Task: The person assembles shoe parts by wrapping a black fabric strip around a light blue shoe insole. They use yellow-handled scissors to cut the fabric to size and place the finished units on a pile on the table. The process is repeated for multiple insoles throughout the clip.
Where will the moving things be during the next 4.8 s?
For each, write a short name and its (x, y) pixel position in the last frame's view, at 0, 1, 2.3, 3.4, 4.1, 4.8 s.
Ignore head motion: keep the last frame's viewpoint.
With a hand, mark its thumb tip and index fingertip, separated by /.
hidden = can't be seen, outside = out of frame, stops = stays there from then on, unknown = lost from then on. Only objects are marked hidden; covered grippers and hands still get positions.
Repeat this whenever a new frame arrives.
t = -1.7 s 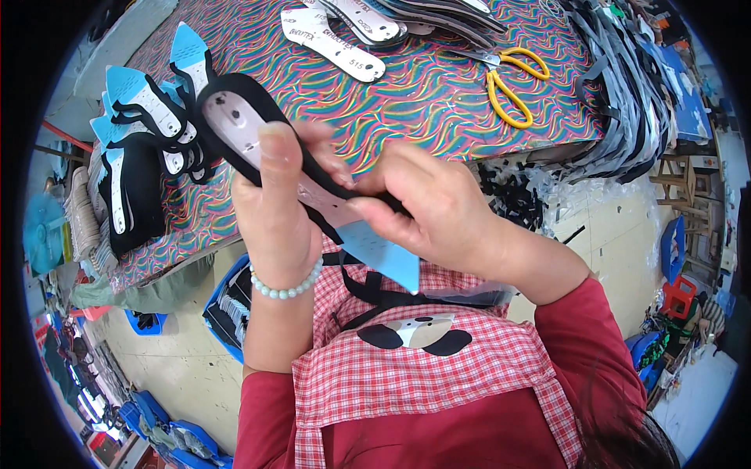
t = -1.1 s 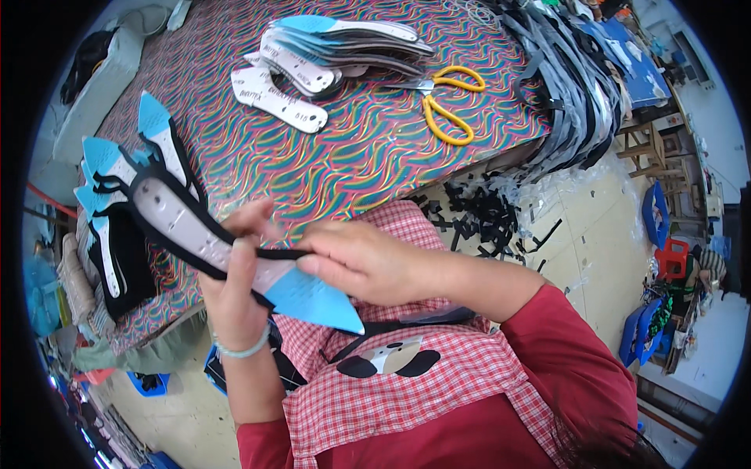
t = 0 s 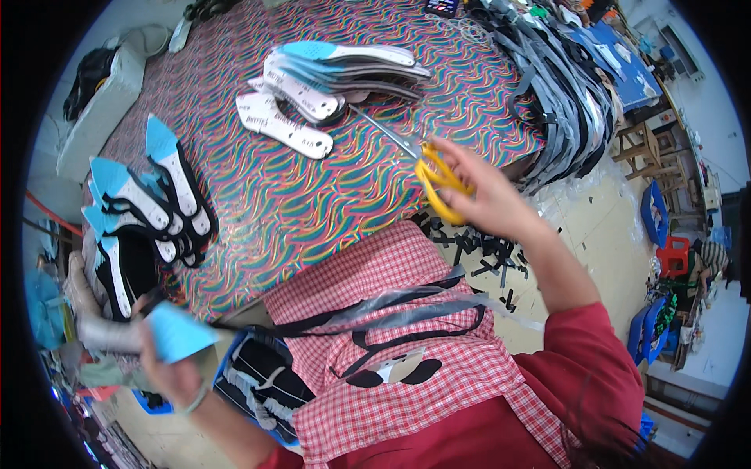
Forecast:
yellow-handled scissors: (425, 166) (457, 115) stops
blue and white insole: (147, 334) (266, 228) (179, 166) stops
blue and white insole: (284, 128) (284, 128) (288, 123) (266, 278) (259, 263) (245, 228)
black fabric strip: (311, 322) (348, 303) (341, 240) (327, 276) (315, 273) (301, 228)
left hand: (141, 329)/(142, 305) (307, 228)/(316, 212) (304, 125)/(257, 106) (276, 256)/(264, 234) (273, 243)/(276, 206) (269, 205)/(287, 194)
right hand: (440, 203)/(436, 147) (418, 176)/(404, 162) (358, 181)/(354, 177) (306, 250)/(301, 239) (294, 251)/(291, 245) (319, 258)/(328, 246)

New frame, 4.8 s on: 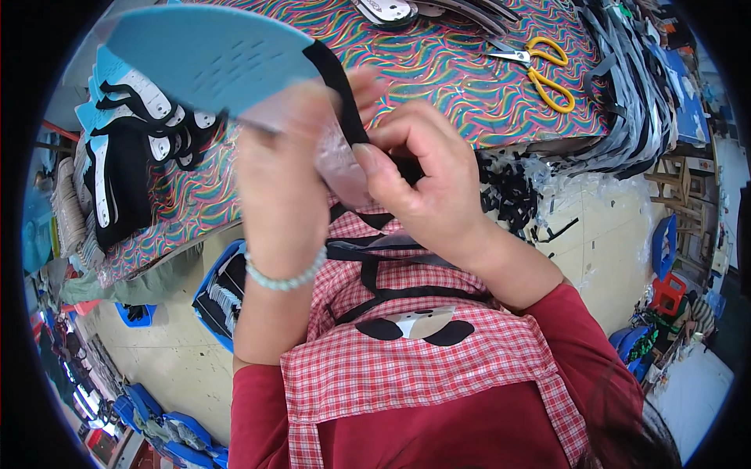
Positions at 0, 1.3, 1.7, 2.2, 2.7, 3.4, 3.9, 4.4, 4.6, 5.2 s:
yellow-handled scissors: (534, 66) (534, 66) (534, 66) (534, 66) (534, 66) (534, 66) (534, 66) (534, 66) (534, 66) (532, 111)
blue and white insole: (270, 100) (324, 136) (366, 187) (311, 156) (324, 176) (320, 158) (304, 165) (271, 164) (168, 233) (271, 164)
black fabric strip: (352, 117) (385, 118) (406, 155) (383, 144) (384, 171) (382, 166) (368, 183) (369, 212) (353, 237) (385, 214)
clear plastic backing film: (387, 249) (387, 249) (387, 249) (387, 249) (387, 249) (387, 249) (387, 249) (387, 249) (387, 249) (445, 198)
left hand: (312, 78)/(335, 78) (329, 183)/(325, 152) (369, 219)/(367, 187) (345, 141)/(332, 94) (317, 154)/(327, 108) (289, 121)/(334, 120) (328, 159)/(344, 160) (294, 210)/(311, 202) (167, 265)/(187, 250) (264, 152)/(288, 128)
right hand: (357, 169)/(371, 156) (390, 158)/(388, 123) (435, 171)/(404, 84) (349, 158)/(353, 139) (367, 179)/(364, 155) (363, 188)/(382, 175) (370, 195)/(367, 188) (387, 219)/(371, 190) (494, 101)/(492, 73) (530, 142)/(537, 97)

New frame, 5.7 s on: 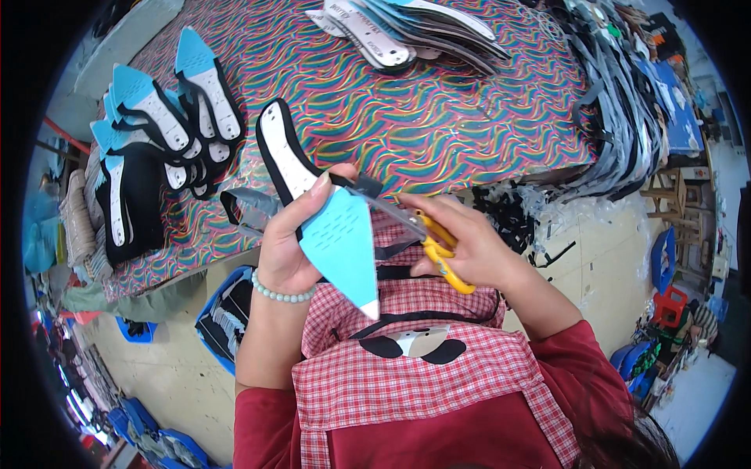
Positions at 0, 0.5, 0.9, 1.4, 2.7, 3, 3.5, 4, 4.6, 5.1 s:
yellow-handled scissors: (425, 237) (516, 110) stops
blue and white insole: (317, 209) (337, 181) (338, 262) (187, 93) (193, 82) stops
blue and white insole: hidden hidden hidden hidden hidden (342, 44) (257, 1) (286, 189) (301, 197) (290, 207)
stack of insoles: (411, 32) (411, 32) (411, 32) (411, 32) (348, 63) (393, 34) (369, 83) stops
black fabric strip: (366, 188) (283, 223) (283, 223) (355, 188) (399, 180) (371, 186) (359, 179) (387, 240) (374, 217) (341, 193)
left hand: (312, 179)/(347, 165) (384, 200)/(391, 165) (189, 208)/(299, 109) (228, 127)/(225, 85) (320, 150)/(326, 106) (386, 73)/(368, 27) outside (324, 199)/(317, 156) (318, 192)/(305, 167) (277, 183)/(313, 133)
right hand: (413, 279)/(406, 198) (426, 191)/(422, 180) (379, 255)/(377, 272) (378, 138)/(402, 126) (434, 146)/(426, 136) (387, 130)/(382, 116) (373, 114)/(371, 100) (365, 207)/(355, 194) (355, 183)/(357, 169) (352, 196)/(337, 205)

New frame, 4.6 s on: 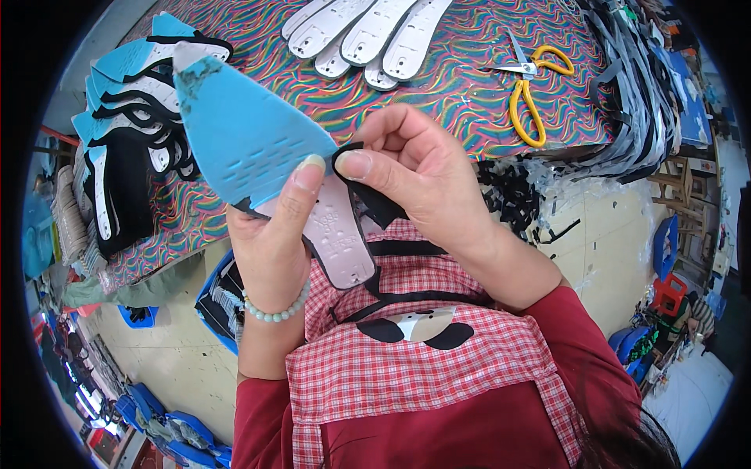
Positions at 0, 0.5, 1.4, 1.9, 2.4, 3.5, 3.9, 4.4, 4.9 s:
blue and white insole: (287, 176) (272, 189) (325, 116) (222, 193) (328, 158) (202, 231) (163, 241) (141, 392) (162, 407)
black fabric strip: (375, 199) (346, 212) (424, 233) (378, 212) (462, 175) (381, 120) (330, 161) (164, 288) (159, 244)
clear plastic backing film: (354, 215) (354, 215) (354, 215) (354, 215) (354, 215) (492, 191) (285, 136) (301, 234) (226, 170)
left hand: (308, 169)/(292, 140) (252, 163)/(299, 98) (352, 147)/(356, 132) (208, 150)/(272, 137) (335, 215)/(332, 178) (111, 175)/(149, 131) (86, 189)/(114, 149) unknown
right hand: (351, 156)/(355, 140) (348, 173)/(331, 184) (369, 139)/(374, 115) (382, 180)/(369, 132) (405, 172)/(406, 126) (516, 178)/(510, 175) (565, 210)/(560, 203) (276, 204)/(257, 193) (305, 209)/(276, 208)

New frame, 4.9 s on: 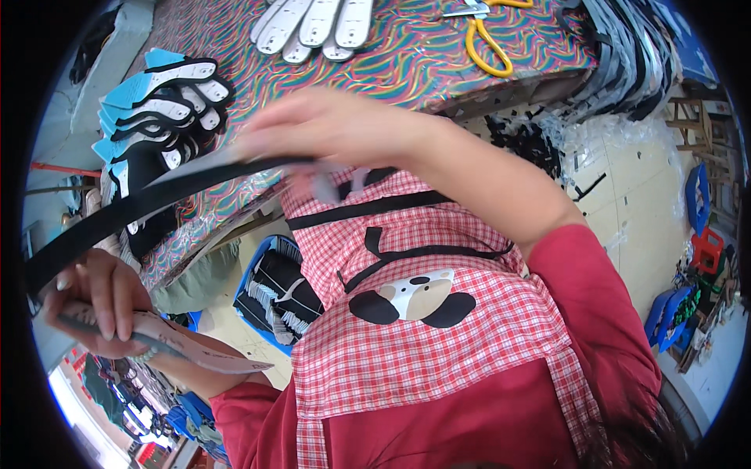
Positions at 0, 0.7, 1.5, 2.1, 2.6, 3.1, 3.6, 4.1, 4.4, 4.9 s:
yellow-handled scissors: (483, 21) (483, 21) (483, 21) (483, 21) (483, 21) (483, 21) (483, 21) (495, 20) (493, 45) (399, 162)
blue and white insole: (158, 338) (119, 233) (233, 248) (266, 163) (279, 168) (256, 169) (249, 166) (230, 131) (285, 141) (296, 156)
black fabric strip: (158, 197) (256, 184) (239, 171) (304, 137) (301, 156) (312, 156) (329, 145) (282, 85) (311, 96) (336, 126)
clear plastic backing film: (223, 158) (563, 192) hidden hidden hidden hidden hidden hidden hidden hidden
left hand: (54, 310)/(57, 298) (79, 221)/(87, 201) (234, 246)/(250, 238) (253, 136)/(265, 113) (223, 135)/(270, 122) (264, 144)/(288, 133) (249, 165)/(274, 164) (197, 107)/(215, 81) (264, 114)/(284, 97) (275, 121)/(301, 99)
right hand: (253, 154)/(247, 167) (633, 302)/(630, 302) (246, 146)/(237, 119) (280, 151)/(273, 136) (320, 172)/(328, 159) (332, 167)/(335, 162) (377, 106)/(363, 84) (499, 30)/outside (500, 64)/(501, 33) (389, 208)/(371, 133)

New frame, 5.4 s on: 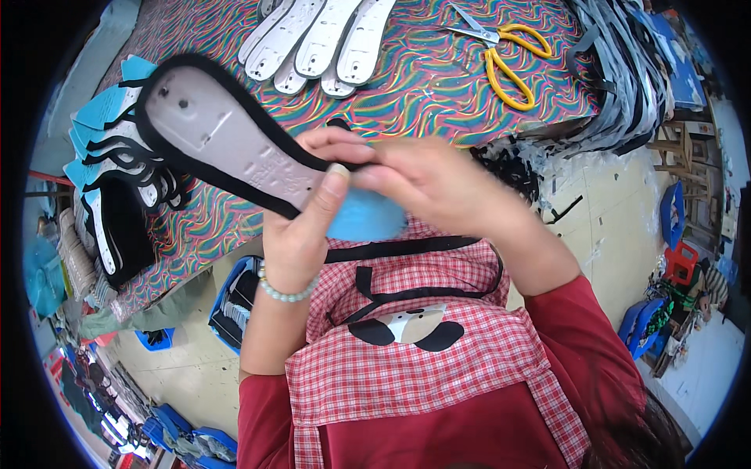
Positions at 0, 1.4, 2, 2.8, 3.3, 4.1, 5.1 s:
blue and white insole: (270, 158) (130, 103) stops
blue and white insole: hidden outside (269, 203) (245, 222) (204, 241) (198, 197) (320, 233)
black fabric strip: (338, 125) (388, 165) (350, 221) (319, 236) (263, 217) (329, 221) (336, 218)
left hand: (333, 169)/(332, 127) (348, 18)/outside (283, 200)/(285, 180) (280, 203)/(274, 162) (153, 230)/(202, 144) (220, 169)/(281, 147) (327, 250)/(323, 220)
right hand: (379, 162)/(378, 155) (352, 84)/(348, 74) (333, 188)/(322, 176) (314, 212)/(311, 187) (323, 232)/(314, 228) (321, 160)/(299, 124) (364, 222)/(337, 182)

